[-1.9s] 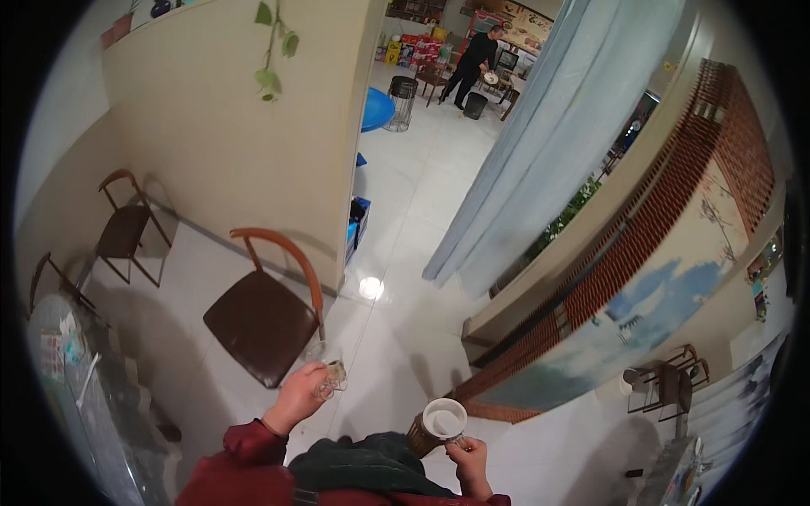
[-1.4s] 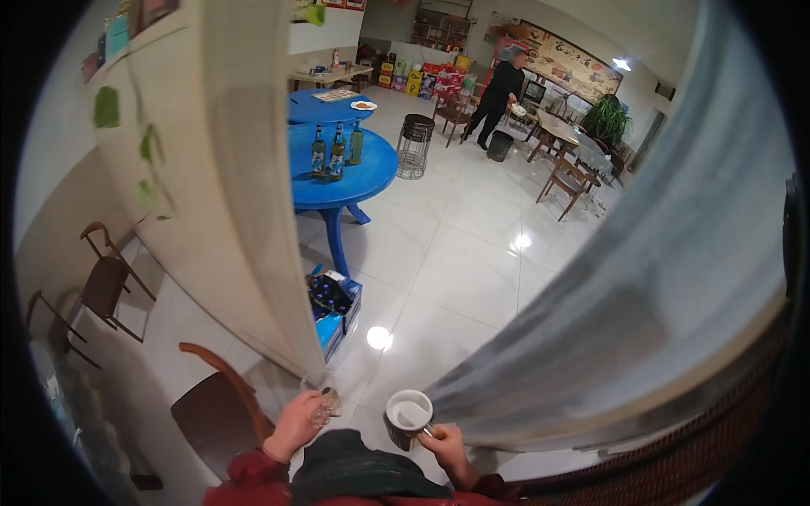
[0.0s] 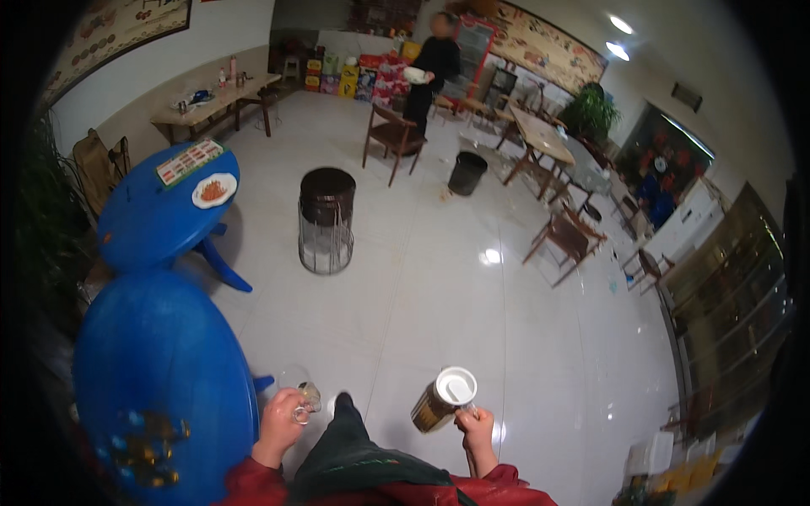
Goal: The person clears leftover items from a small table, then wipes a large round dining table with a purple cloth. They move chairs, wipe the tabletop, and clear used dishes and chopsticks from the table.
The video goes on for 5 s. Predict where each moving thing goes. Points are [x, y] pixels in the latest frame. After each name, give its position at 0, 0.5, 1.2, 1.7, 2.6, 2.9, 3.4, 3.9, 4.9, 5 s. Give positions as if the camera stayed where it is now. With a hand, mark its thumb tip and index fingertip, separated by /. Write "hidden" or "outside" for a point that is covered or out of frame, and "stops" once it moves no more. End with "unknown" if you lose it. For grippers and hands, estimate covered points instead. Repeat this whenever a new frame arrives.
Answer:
glass pitcher with white lid: [444, 398] [394, 228] [314, 129] [283, 113] [267, 86] [255, 81] [235, 72] [228, 75] stops
clear plastic cup: [296, 383] [296, 195] [245, 125] [220, 116] [231, 84] [222, 79] [216, 74] [222, 70] [248, 62] [252, 66]
small clear stemmed glass: [302, 411] [299, 232] [251, 153] [231, 139] [234, 101] [225, 93] [219, 86] [224, 81] [246, 70] [245, 72]
left hand: [307, 410]/[304, 404] [296, 241]/[294, 233] [253, 163]/[250, 158] [233, 147]/[229, 147] [234, 107]/[233, 104] [226, 98]/[224, 97] [219, 90]/[218, 89] [225, 83]/[223, 83] [246, 74]/[247, 73] [246, 75]/[246, 74]
right hand: [456, 412]/[465, 423] [410, 249]/[419, 254] [333, 138]/[336, 138] [300, 113]/[307, 110] [275, 91]/[280, 90] [263, 84]/[266, 84] [241, 75]/[245, 74] [232, 79]/[235, 80] [250, 79]/[250, 79] [253, 80]/[255, 79]

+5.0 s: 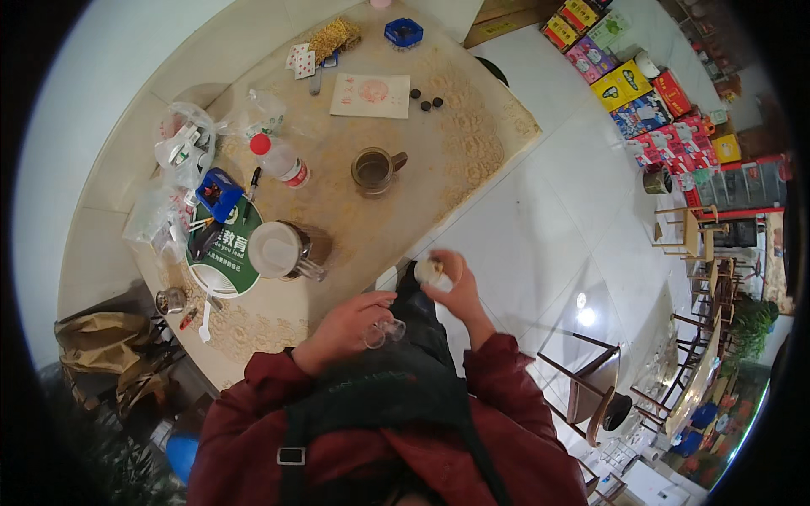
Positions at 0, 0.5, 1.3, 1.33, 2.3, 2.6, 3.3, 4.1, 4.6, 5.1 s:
clear plastic cup: [433, 273] [467, 154] [456, 153] [456, 153] [456, 153] [456, 153] [456, 153] hidden hidden [509, 159]
small clear stemmed glass: [383, 333] [401, 301] [401, 269] [399, 271] [352, 135] [356, 136] [358, 131] hidden hidden hidden
left hand: [386, 332]/[389, 321] [402, 304]/[402, 290] [411, 282]/[406, 260] [409, 285]/[404, 260] [373, 319]/[365, 294] [376, 316]/[369, 295] [369, 326]/[368, 303] [421, 252]/[428, 229] [423, 149]/[413, 116] [492, 164]/[486, 132]
right hand: [424, 289]/[434, 256] [445, 181]/[456, 155] [409, 279]/[393, 253] [407, 282]/[390, 257] [367, 143]/[356, 128] [373, 144]/[357, 128] [462, 151]/[460, 132] [506, 346]/[509, 335] [549, 373]/[551, 367] [612, 333]/[613, 328]

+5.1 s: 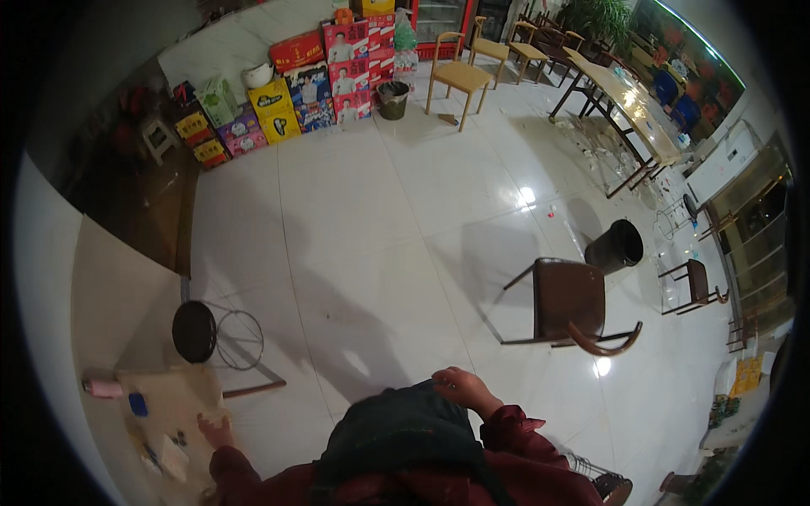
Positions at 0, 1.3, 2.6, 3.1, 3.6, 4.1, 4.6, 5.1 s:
clear plastic cup: [215, 419] [396, 76] hidden hidden hidden hidden hidden hidden
brown wooden chair with padded seat: [568, 301] [568, 301] [568, 301] [568, 301] [568, 301] [602, 306] [665, 319] hidden
left hand: [225, 419]/[200, 412] [393, 92]/[382, 82] [434, 112]/[435, 114] [465, 180]/[452, 185] [559, 342]/[567, 348] [603, 357]/[614, 339] [662, 371]/[668, 359] [680, 397]/[680, 393]
right hand: [437, 388]/[437, 377] [477, 117]/[476, 117] [461, 106]/[467, 110] [470, 187]/[476, 193] [454, 384]/[451, 392] [574, 484]/[571, 487] [653, 441]/[653, 441] [671, 438]/[661, 442]

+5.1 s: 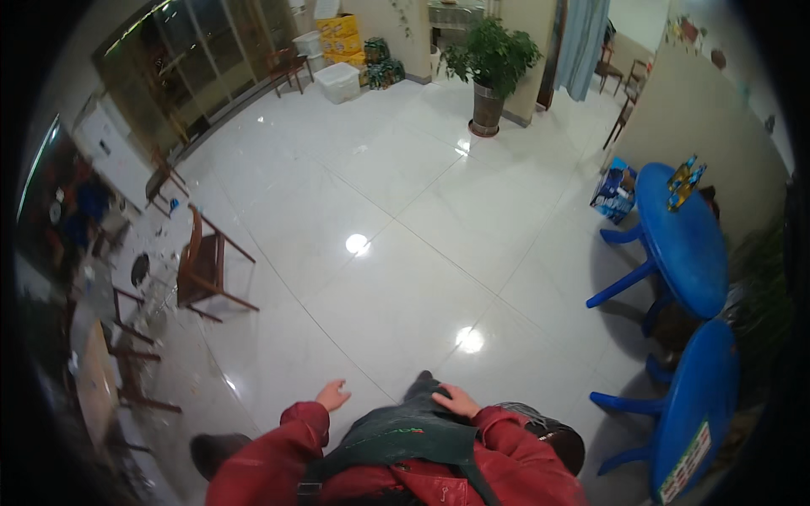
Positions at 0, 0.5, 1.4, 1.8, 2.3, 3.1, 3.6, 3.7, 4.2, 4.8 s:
left hand: [347, 395]/[341, 382] [334, 308]/[324, 310] [518, 111]/[516, 112] [583, 74]/[584, 74] [580, 56]/[574, 49] [606, 53]/[603, 50] [602, 52]/[600, 52] [602, 53]/[600, 53] [618, 52]/[618, 52] [628, 57]/[626, 57]
right hand: [431, 404]/[438, 392] [471, 283]/[475, 283] [563, 137]/[563, 143] [585, 106]/[586, 112] [602, 82]/[601, 85] [624, 79]/[624, 80] [625, 59]/[625, 59] [624, 58]/[623, 58] [628, 52]/[627, 52] [637, 53]/[637, 53]

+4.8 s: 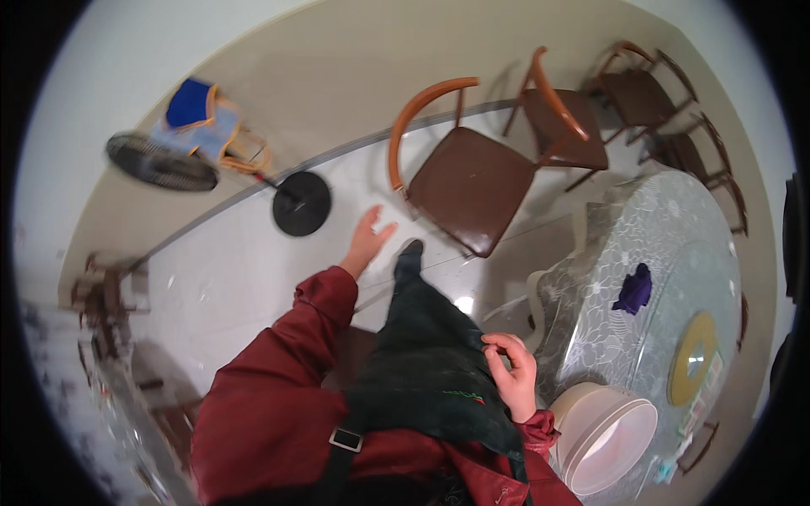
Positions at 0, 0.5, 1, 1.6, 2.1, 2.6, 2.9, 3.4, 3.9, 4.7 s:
brown wooden chair with padded seat: [468, 186] [471, 182] [410, 154] [444, 133] stops
brown wooden chair with padded seat: [563, 125] [563, 125] [563, 125] [563, 125] [569, 117] [553, 111] [592, 116] stops
purple cloth: [634, 290] [634, 290] [634, 290] [640, 286] [621, 330] [674, 219] [638, 207] [626, 297] [706, 225] [607, 254]
left hand: [393, 226]/[379, 207] [403, 178]/[398, 174] [311, 167]/[312, 161] [539, 129]/[525, 135] [520, 90]/[514, 93] [520, 67]/[526, 56] [581, 126]/[593, 126] [642, 165]/[651, 169] [647, 132]/[652, 136] [683, 188]/[695, 198]
right hand: [491, 351]/[490, 341] [475, 219]/[473, 211] [492, 214]/[498, 206] [621, 297]/[643, 299] [624, 340]/[626, 349] [667, 212]/[674, 215] [627, 206]/[639, 198] [616, 292]/[629, 308] [702, 217]/[710, 225] [609, 260]/[605, 276]

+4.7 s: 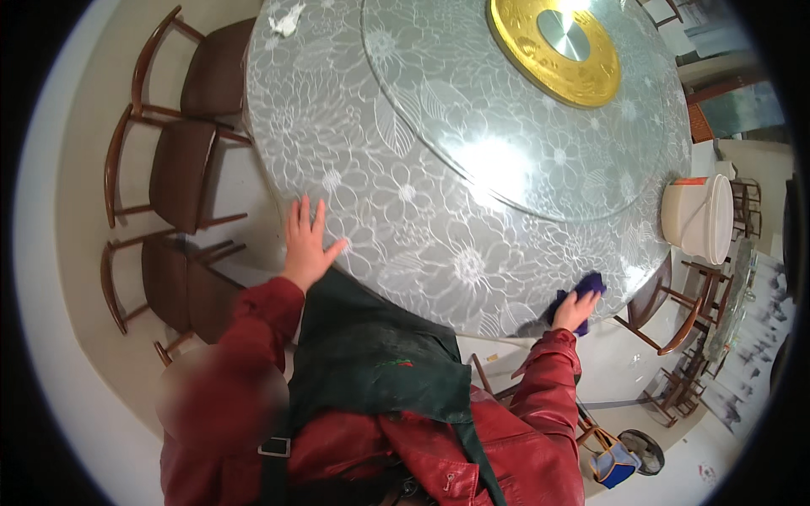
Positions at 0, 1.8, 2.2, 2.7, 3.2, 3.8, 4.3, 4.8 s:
purple cloth: [576, 302] [325, 56] [385, 107] [290, 57] [513, 263] [532, 310] [511, 260] [661, 319]
crumpled white tissue: [287, 19] [287, 19] [292, 72] [352, 137] [520, 326] [550, 332] hidden hidden
crumpled white tissue: outside outside outside outside [545, 279] [590, 277] [590, 277] hidden
small white tissue scrap: hidden [294, 77] [294, 77] [294, 77] [509, 336] [529, 333] hidden hidden
left hand: [340, 241]/[321, 201] [330, 150]/[340, 104] [299, 104]/[300, 72] [230, 133]/[233, 101] [263, 169]/[278, 146] [302, 212]/[321, 194] [363, 194]/[380, 179] [437, 201]/[430, 193]
right hand: [575, 294]/[593, 289] [401, 137]/[422, 120] [460, 212]/[472, 183] [280, 104]/[287, 76] [523, 279]/[540, 269] [495, 319]/[503, 305] [442, 270]/[455, 244] [636, 326]/[641, 319]

